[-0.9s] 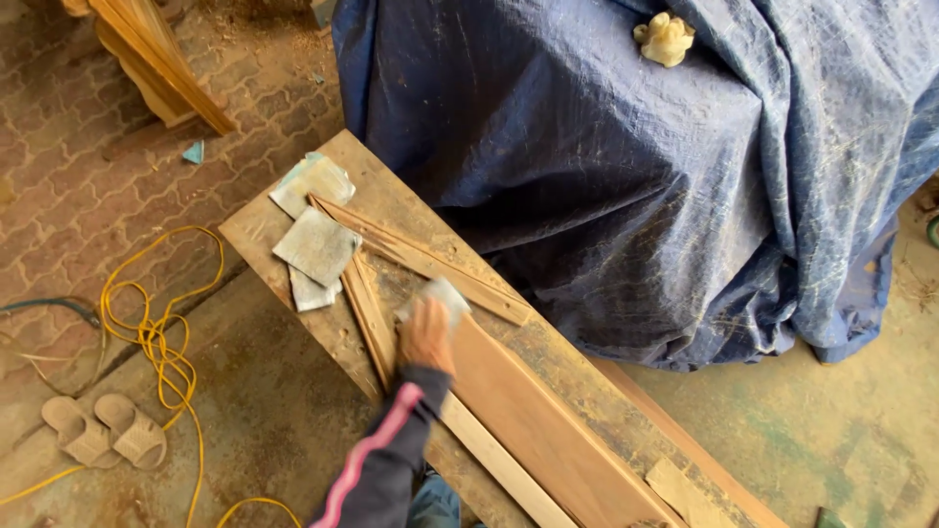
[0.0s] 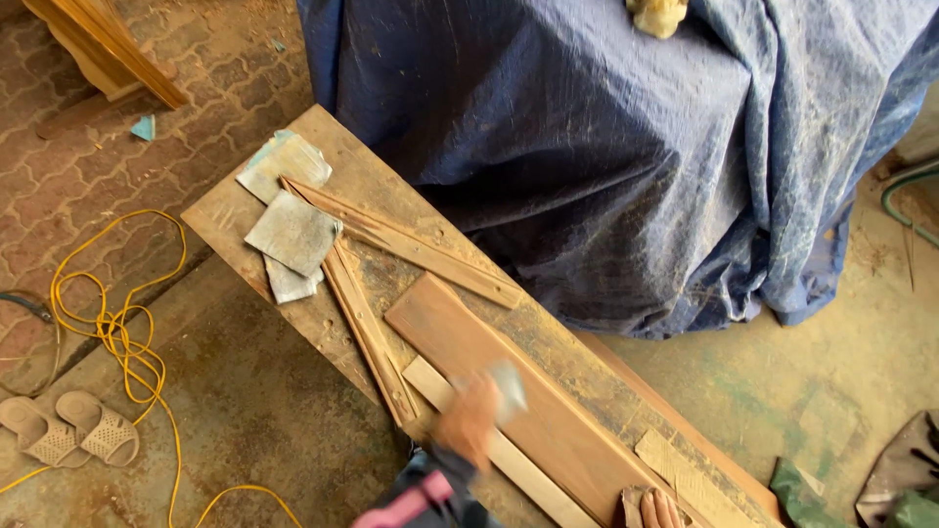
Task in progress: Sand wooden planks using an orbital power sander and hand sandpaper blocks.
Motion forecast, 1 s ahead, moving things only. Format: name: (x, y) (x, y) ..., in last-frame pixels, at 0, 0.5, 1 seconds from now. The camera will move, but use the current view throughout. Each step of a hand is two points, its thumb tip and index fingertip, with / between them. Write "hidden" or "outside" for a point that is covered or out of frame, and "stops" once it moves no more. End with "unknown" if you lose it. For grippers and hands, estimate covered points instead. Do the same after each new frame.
grey-blue sandpaper piece: (502, 392) (430, 306) (431, 304)
brown sanding pad: hidden (497, 421) (454, 382)
left hand: (489, 409)/(492, 384) (430, 339)/(429, 304) (429, 334)/(430, 305)

